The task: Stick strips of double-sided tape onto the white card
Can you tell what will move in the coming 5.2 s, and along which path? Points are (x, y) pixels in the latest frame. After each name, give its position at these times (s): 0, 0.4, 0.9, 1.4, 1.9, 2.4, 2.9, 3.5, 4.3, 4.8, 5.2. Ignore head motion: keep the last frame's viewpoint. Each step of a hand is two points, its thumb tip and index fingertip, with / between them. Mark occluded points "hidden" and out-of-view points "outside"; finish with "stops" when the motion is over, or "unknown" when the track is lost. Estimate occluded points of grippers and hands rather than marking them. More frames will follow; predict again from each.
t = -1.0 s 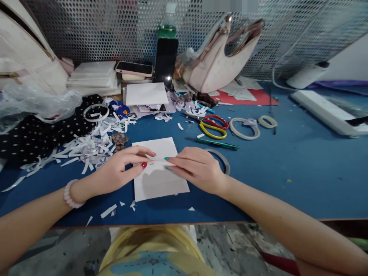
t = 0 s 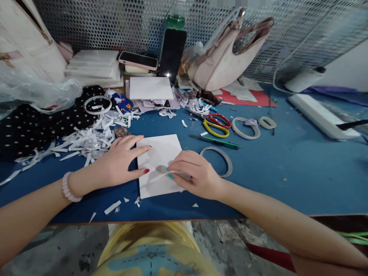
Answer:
left hand: (146, 169)/(149, 148) (146, 167)/(148, 148) (149, 172)/(152, 152) (149, 171)/(152, 152) (149, 172)/(153, 151) (149, 171)/(153, 152) (153, 180)/(156, 152) (153, 184)/(157, 153) (153, 192)/(159, 155) stops
right hand: (171, 171)/(169, 174) (181, 170)/(183, 173) (167, 190)/(166, 190) (166, 192)/(165, 192) (165, 191)/(163, 190) (165, 190)/(166, 193) (165, 191)/(166, 192) (165, 191)/(165, 192) (164, 190)/(165, 192) (183, 172)/(180, 176) (189, 154)/(189, 159)

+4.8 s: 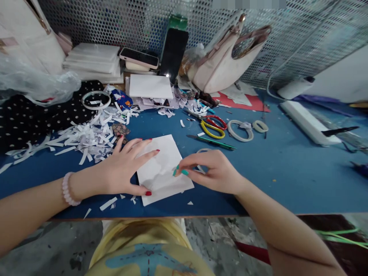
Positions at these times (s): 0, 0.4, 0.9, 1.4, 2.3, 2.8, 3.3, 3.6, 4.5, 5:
large thin roll of double-sided tape: (210, 162) (210, 162) hidden hidden hidden hidden (242, 185) (229, 181) stops
left hand: (148, 191)/(158, 152) (148, 190)/(157, 152) (149, 190)/(156, 152) (148, 192)/(155, 156) (128, 218)/(157, 201) (127, 219)/(157, 201) (131, 217)/(157, 201) stops
right hand: (181, 170)/(177, 174) (187, 152)/(187, 157) (186, 169)/(187, 172) (187, 175)/(199, 176) (194, 178)/(214, 178) (199, 197)/(233, 210) (197, 177)/(218, 174) (189, 173)/(204, 172) (186, 173)/(199, 172) (187, 173)/(199, 172)

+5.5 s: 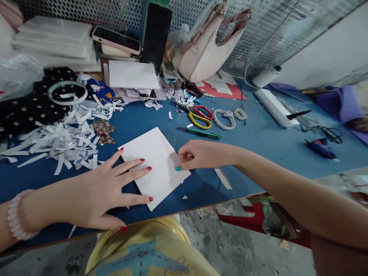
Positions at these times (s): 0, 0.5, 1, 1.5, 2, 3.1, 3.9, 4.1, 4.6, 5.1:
large thin roll of double-sided tape: (222, 176) (216, 174) (218, 171) (219, 170) (220, 175) (218, 190) (215, 184) (214, 184) (211, 184) (209, 183)
left hand: (128, 227)/(150, 201) (148, 220)/(162, 187) (139, 220)/(150, 198) (137, 218)/(150, 199) (134, 209)/(152, 198) (138, 212)/(153, 199) (136, 209)/(152, 199) stops
right hand: (179, 169)/(191, 167) (167, 177)/(186, 167) (175, 169)/(191, 162) (186, 163)/(195, 162) (192, 164)/(196, 167) (196, 175)/(198, 181) (189, 163)/(196, 167) (188, 163)/(196, 167) (183, 166)/(194, 168) (178, 165)/(192, 163)

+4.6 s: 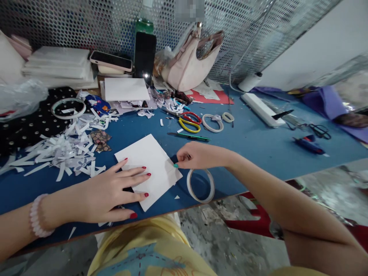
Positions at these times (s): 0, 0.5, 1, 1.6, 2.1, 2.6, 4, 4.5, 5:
white square card: (148, 169) (148, 169) (144, 170) (142, 159) (143, 170) (140, 157) (139, 165) (132, 160) (128, 157)
large thin roll of double-sided tape: (201, 184) (197, 182) (189, 172) (182, 162) (183, 162) (182, 161) hidden hidden (189, 172)
left hand: (131, 210)/(146, 200) (130, 210)/(146, 200) (122, 183)/(136, 165) (115, 170)/(131, 158) (100, 164)/(118, 166) (101, 156)/(113, 142) unknown
right hand: (174, 168)/(185, 170) (171, 168)/(183, 166) (168, 161)/(175, 160) (168, 148)/(170, 146) (168, 153)/(166, 149) (174, 153)/(173, 142) (177, 171)/(170, 173) (167, 166)/(160, 165) (165, 157)/(159, 158)

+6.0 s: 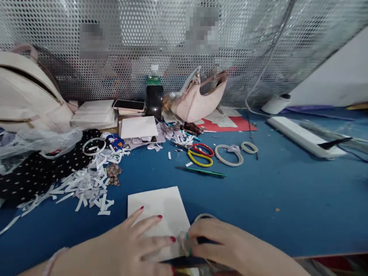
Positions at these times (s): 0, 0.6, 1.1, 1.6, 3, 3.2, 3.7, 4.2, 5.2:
white square card: (159, 220) (143, 191) (143, 191) (143, 191) (144, 183) stops
large thin roll of double-sided tape: (208, 232) (202, 226) (202, 226) (202, 226) (202, 226) (202, 226) (202, 226) (202, 226) (209, 231)
green utility knife: (202, 172) (202, 172) (202, 172) (197, 172) (201, 192) (201, 193) (207, 193) (204, 188) (200, 176)

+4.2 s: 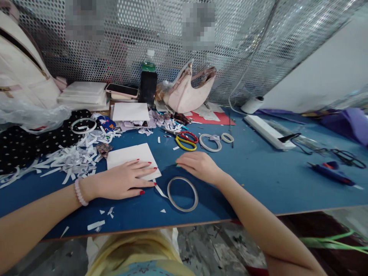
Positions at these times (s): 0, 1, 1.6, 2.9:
white square card: (132, 162) (132, 162) (132, 162) (117, 141)
large thin roll of double-sided tape: (182, 194) (188, 197) (194, 196) (188, 175)
green utility knife: (187, 163) (185, 154) stops
left hand: (142, 191)/(156, 186) (142, 190)/(158, 181) (141, 185)/(158, 173) (127, 165)/(128, 131)
right hand: (178, 164)/(174, 165) (166, 189)/(167, 193) (176, 185)/(178, 191) (177, 159)/(182, 157)

